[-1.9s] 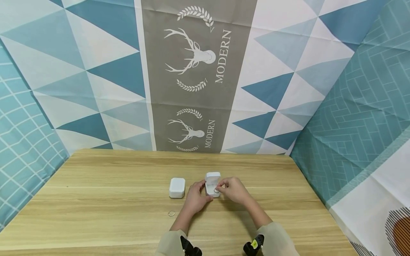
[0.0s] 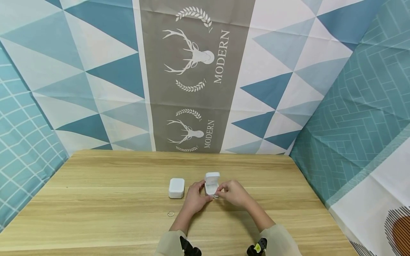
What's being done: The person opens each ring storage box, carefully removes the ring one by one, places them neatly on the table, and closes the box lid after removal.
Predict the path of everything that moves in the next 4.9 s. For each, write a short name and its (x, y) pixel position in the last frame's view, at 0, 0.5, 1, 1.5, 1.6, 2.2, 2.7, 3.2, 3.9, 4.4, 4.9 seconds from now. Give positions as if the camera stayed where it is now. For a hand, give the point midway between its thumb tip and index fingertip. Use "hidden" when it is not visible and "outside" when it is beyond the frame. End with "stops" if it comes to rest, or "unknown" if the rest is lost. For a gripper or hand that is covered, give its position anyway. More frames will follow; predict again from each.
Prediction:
dark metal ring: (216, 197) (215, 200) (215, 202) (214, 204) (214, 205) (212, 207) stops
right hand: (213, 196) (212, 199) (211, 201) (210, 205) (210, 205) (208, 207) (208, 208) stops

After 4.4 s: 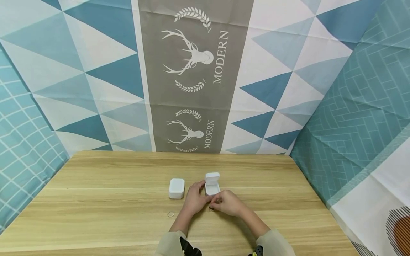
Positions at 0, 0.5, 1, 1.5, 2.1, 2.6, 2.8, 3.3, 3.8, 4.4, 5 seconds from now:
right hand: (207, 210) (207, 210) (207, 210) (208, 207) (212, 202) (215, 194) (216, 192) (217, 188) (217, 182) (215, 178) (213, 175)

